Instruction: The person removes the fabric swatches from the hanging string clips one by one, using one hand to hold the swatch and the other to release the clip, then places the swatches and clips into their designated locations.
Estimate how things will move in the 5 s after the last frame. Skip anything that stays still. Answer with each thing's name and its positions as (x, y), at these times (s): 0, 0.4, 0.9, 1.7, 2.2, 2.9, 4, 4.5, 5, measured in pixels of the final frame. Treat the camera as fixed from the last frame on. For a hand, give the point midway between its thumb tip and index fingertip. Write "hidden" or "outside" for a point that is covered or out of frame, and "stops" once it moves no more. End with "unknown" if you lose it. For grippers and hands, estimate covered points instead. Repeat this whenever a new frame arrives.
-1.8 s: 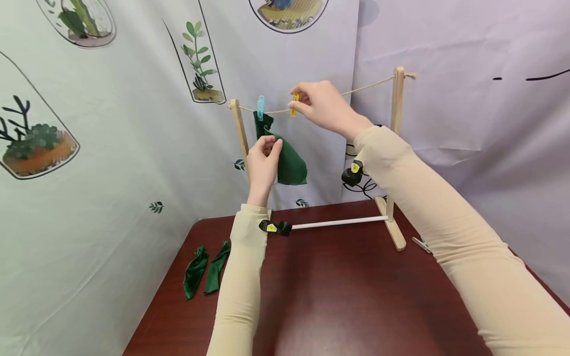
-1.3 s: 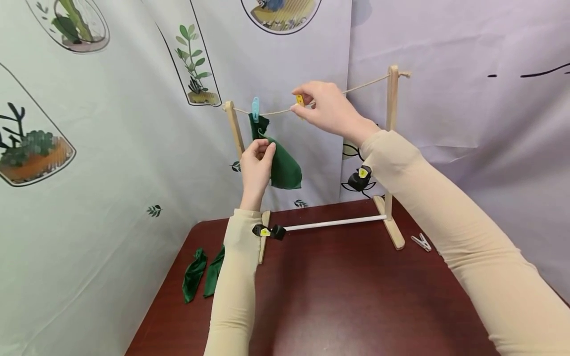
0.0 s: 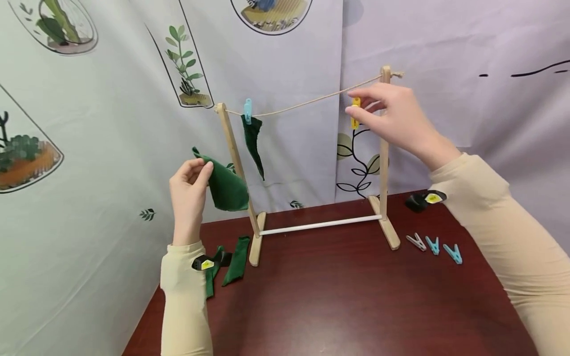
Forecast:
green fabric swatch: (225, 186) (212, 199) (194, 212) (185, 239) (190, 260) (191, 284) (192, 306) (197, 306) (200, 298)
yellow clothespin: (355, 113) (386, 124) (421, 139) (461, 177) (473, 204) (477, 240) (488, 284) stops
left hand: (204, 161) (186, 178) (170, 196) (163, 226) (175, 250) (182, 274) (195, 294) (200, 297) (196, 283)
right hand: (346, 99) (379, 112) (421, 128) (467, 168) (479, 195) (478, 233) (479, 274) unknown

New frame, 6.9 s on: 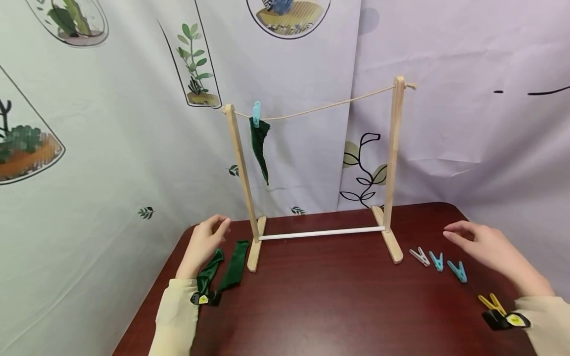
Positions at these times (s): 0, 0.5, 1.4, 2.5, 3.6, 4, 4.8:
left hand: (225, 224) (235, 214) (243, 182) (256, 162) (263, 161) (267, 153) (269, 161)
right hand: (444, 234) (431, 219) (401, 172) (349, 134) (309, 114) (295, 110) (274, 102)

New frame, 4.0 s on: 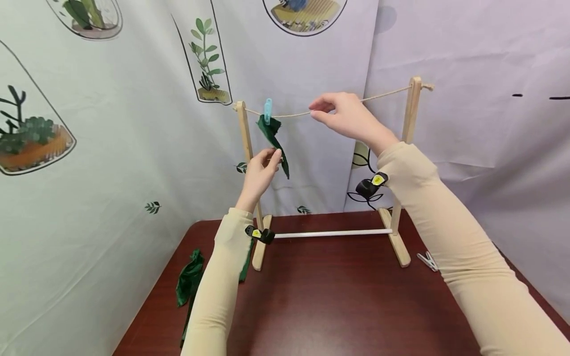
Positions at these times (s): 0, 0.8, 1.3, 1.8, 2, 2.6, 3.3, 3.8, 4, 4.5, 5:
green fabric swatch: (273, 141) (278, 143) (281, 149) (279, 151) (277, 151) (291, 179) (293, 180) (291, 184) (289, 187) (281, 201) (270, 209)
light blue clothespin: (267, 111) (267, 111) (267, 111) (266, 111) (266, 111) (269, 108) (271, 104) (279, 105) (285, 109) (306, 126) (344, 143)
left hand: (277, 151) (279, 160) (277, 166) (277, 169) (277, 169) (276, 172) (277, 174) (276, 177) (277, 180) (276, 186) (265, 192)
right hand: (308, 108) (287, 100) (269, 112) (262, 113) (259, 111) (257, 107) (258, 101) (268, 104) (274, 109) (296, 125) (335, 142)

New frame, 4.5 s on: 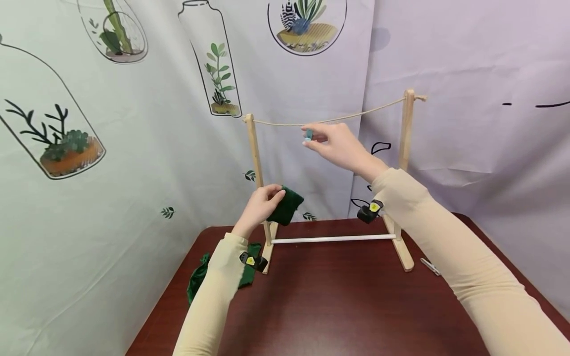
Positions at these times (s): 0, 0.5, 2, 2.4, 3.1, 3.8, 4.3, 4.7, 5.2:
green fabric swatch: (286, 206) (276, 213) (240, 244) (239, 250) (244, 267) (246, 274) (247, 280) (249, 284) (249, 288)
light blue clothespin: (308, 135) (344, 151) (419, 199) (430, 214) (441, 241) (438, 257) (438, 267) (438, 273) (437, 279)
left hand: (281, 192) (271, 197) (230, 230) (229, 238) (231, 253) (237, 263) (240, 268) (241, 272) (241, 276)
right hand: (298, 134) (335, 150) (412, 199) (426, 212) (433, 237) (432, 253) (431, 263) (431, 269) (431, 275)

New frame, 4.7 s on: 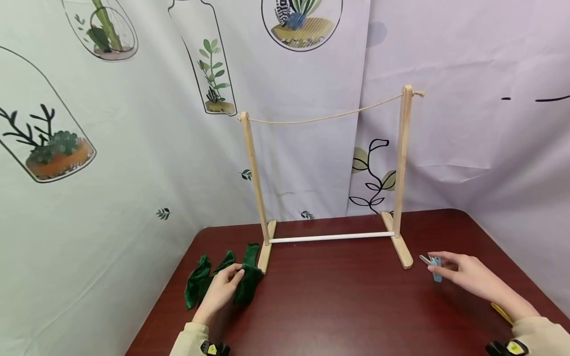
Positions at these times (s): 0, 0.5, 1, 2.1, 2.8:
light blue clothespin: (436, 269) (436, 275) stops
left hand: (239, 273) (239, 276) (235, 280) (231, 287) (229, 289)
right hand: (430, 265) (429, 271) (424, 276) stops

